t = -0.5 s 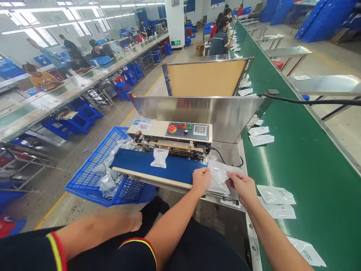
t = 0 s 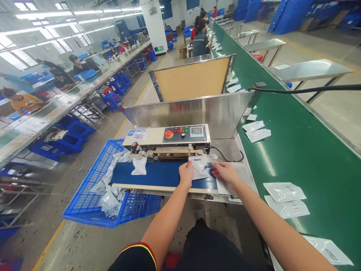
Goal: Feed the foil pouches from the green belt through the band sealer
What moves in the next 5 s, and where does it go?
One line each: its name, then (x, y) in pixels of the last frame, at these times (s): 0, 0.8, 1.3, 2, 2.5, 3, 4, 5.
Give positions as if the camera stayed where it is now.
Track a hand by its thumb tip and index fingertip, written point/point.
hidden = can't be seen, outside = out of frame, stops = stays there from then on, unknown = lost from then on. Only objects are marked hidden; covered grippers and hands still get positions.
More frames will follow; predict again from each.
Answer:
bunch of foil pouches: hidden outside outside outside (292, 217) (227, 134) (226, 142) (226, 142)
silver foil pouch: hidden outside outside outside (245, 214) (202, 185) (245, 225) (213, 169)
left hand: (192, 159)/(194, 165) (331, 259)/(317, 247) outside (310, 270)/(296, 264) (238, 205)/(235, 207) (193, 181)/(198, 183) (237, 214)/(236, 220) (206, 164)/(211, 169)
right hand: (210, 162)/(212, 167) outside outside outside (295, 197)/(289, 192) (225, 132)/(230, 132) unknown

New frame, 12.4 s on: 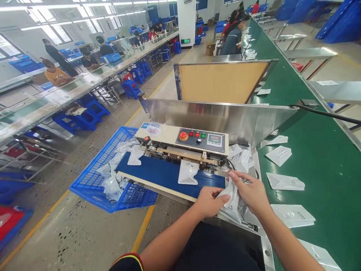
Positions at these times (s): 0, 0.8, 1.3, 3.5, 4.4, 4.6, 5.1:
silver foil pouch: (229, 198) (221, 180) (187, 171) hidden hidden hidden hidden
silver foil pouch: (245, 212) (242, 201) (224, 185) (154, 158) hidden hidden hidden
silver foil pouch: hidden hidden hidden hidden (225, 179) (212, 175) (184, 169)
silver foil pouch: hidden hidden hidden hidden (238, 202) (227, 195) (226, 182)
silver foil pouch: hidden hidden hidden hidden (254, 206) (243, 198) (250, 200)
left hand: (228, 194)/(229, 195) (215, 169)/(212, 180) (220, 185)/(222, 181) (188, 179)/(189, 178) (221, 168)/(215, 178) (206, 166)/(204, 174) (228, 184)/(230, 182)

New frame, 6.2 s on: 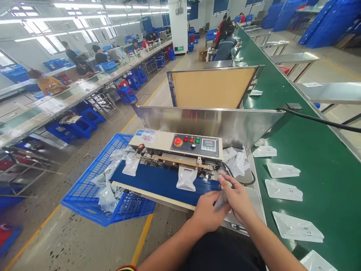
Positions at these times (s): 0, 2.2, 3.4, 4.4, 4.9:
silver foil pouch: (221, 199) (147, 167) hidden hidden hidden
silver foil pouch: hidden (296, 214) (198, 183) (147, 169) (147, 169)
silver foil pouch: hidden hidden hidden (224, 187) (190, 180)
silver foil pouch: hidden hidden hidden (247, 211) (228, 203)
left hand: (224, 201)/(225, 195) (176, 188)/(178, 187) (196, 179)/(193, 176) (216, 174)/(214, 190) (213, 198)/(211, 188)
right hand: (224, 176)/(221, 175) (301, 211)/(302, 215) unknown

